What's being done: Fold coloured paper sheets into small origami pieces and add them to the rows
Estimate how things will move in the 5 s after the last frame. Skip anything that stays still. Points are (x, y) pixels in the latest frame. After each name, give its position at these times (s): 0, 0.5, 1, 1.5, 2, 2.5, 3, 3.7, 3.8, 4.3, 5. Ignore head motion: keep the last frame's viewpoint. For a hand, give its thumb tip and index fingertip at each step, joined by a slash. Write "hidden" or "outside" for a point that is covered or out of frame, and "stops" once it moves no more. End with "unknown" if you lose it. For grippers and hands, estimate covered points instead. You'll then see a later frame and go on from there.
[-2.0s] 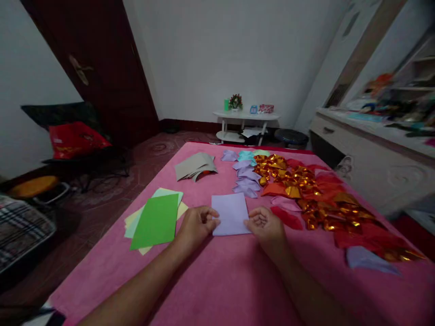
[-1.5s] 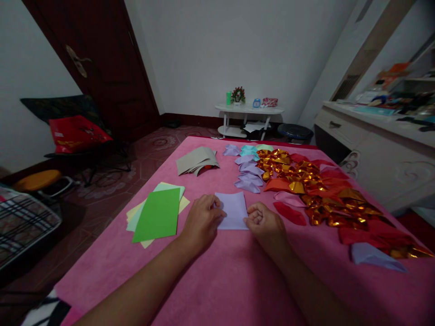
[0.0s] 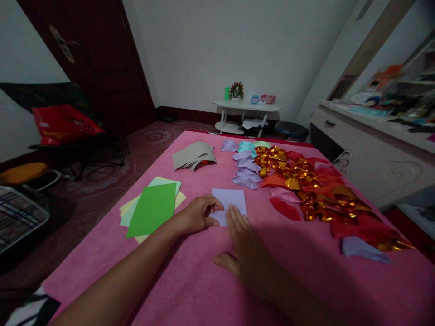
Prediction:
lavender paper sheet: (228, 205) (228, 206) (228, 205) (229, 203) (226, 209) (222, 223) (228, 235) (231, 226) (231, 227) (226, 224) (222, 220)
left hand: (219, 222)/(221, 211) (231, 239)/(231, 222) (221, 226)/(221, 225) (229, 225)/(228, 226) (221, 219)/(220, 219) (209, 207)/(215, 214) (217, 210)/(218, 226) (226, 237)/(233, 206) (224, 234)/(233, 208) (213, 206)/(221, 203) (212, 200)/(213, 196)
right hand: (216, 256)/(228, 214) (235, 251)/(239, 218) (244, 231)/(237, 217) (238, 223)/(227, 221) (247, 220)/(241, 223) (259, 212)/(262, 191) (247, 224)/(239, 210) (253, 228)/(243, 229) (252, 230)/(243, 232) (248, 235)/(239, 236) (236, 242)/(232, 243)

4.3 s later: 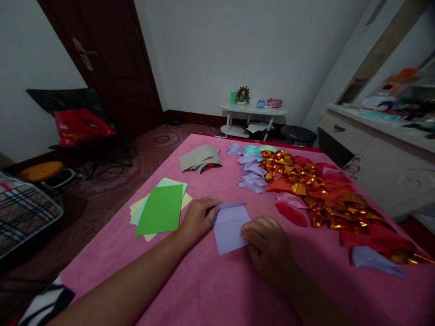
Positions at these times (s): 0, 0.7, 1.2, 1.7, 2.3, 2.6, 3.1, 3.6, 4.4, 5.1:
lavender paper sheet: (231, 227) (228, 222) (233, 230) (239, 229) (245, 248) (249, 240) (239, 236) (236, 230) (239, 227) (240, 229)
left hand: (218, 208)/(226, 206) (218, 202)/(219, 198) (222, 205)/(222, 197) (223, 205)/(225, 198) (234, 233)/(235, 198) (229, 225)/(229, 222) (229, 207)/(226, 202) (229, 209)/(223, 201) (235, 223)/(234, 205) (236, 225)/(234, 212)
right hand: (253, 239)/(244, 239) (241, 246)/(237, 246) (247, 227)/(243, 214) (253, 221)/(253, 211) (249, 230)/(239, 226) unknown

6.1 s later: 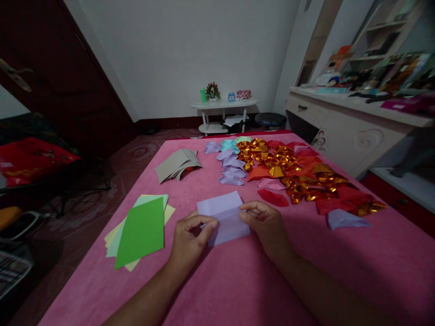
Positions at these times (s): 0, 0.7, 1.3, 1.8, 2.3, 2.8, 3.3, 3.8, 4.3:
left hand: (216, 222)/(218, 227) (216, 222)/(214, 211) (215, 222)/(211, 216) (217, 224)/(213, 217) (218, 223)/(216, 222) (213, 222)/(219, 218) (214, 222)/(219, 223) (213, 224)/(218, 226) (212, 226)/(218, 227)

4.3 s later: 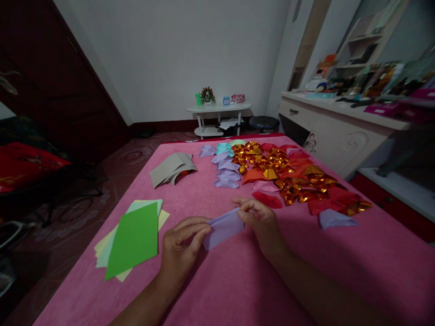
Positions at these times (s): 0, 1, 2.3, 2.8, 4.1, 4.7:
lavender paper sheet: (224, 228) (225, 228) (224, 225) (227, 234) (230, 238) (227, 240)
left hand: (207, 231)/(213, 231) (211, 232)/(214, 235) (206, 228)/(209, 232) (210, 230)/(214, 234) (211, 231)/(203, 237) (211, 227)/(215, 226)

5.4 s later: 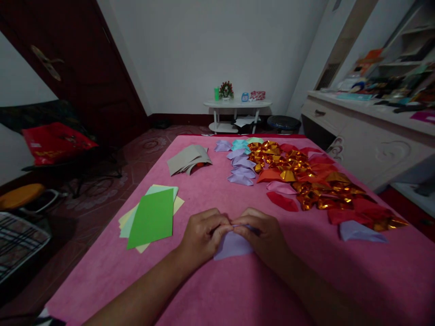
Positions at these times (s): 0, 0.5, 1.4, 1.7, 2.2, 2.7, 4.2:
lavender paper sheet: (234, 244) (234, 239) (236, 244) (235, 236) (232, 240) (230, 252) (236, 212)
left hand: (230, 225)/(230, 232) (226, 223)/(228, 224) (232, 224)/(233, 229) (223, 217)/(222, 230) (226, 220)/(224, 224) (237, 242)/(226, 243) (218, 226)/(225, 223)
right hand: (236, 226)/(232, 229) (244, 223)/(244, 234) (239, 224)/(240, 231) (247, 217)/(247, 223) (243, 221)/(248, 230) (237, 228)/(238, 239) (256, 213)/(253, 220)

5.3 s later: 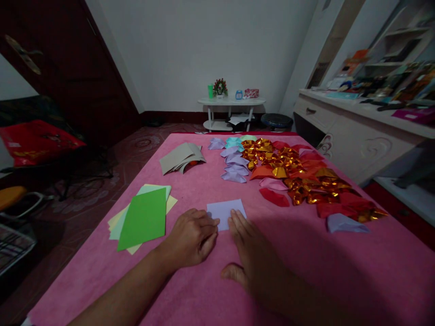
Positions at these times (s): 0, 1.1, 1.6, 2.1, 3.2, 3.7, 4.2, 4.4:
lavender paper sheet: (225, 214) (229, 183) (229, 183) (227, 190) (224, 198) (226, 195) (222, 199) (219, 200)
left hand: (216, 234)/(218, 236) (211, 182)/(214, 186) (205, 179)/(207, 169) (220, 189)/(218, 196) (214, 186)/(214, 184) (219, 204)/(216, 182) (213, 186)/(213, 188) (211, 186)/(210, 189)
right hand: (222, 270)/(228, 223) (237, 183)/(230, 184) (230, 194)/(231, 198) (238, 188)/(228, 192) (233, 196)/(236, 182) (236, 193)/(240, 183) (231, 199)/(234, 189) (229, 203)/(230, 193)

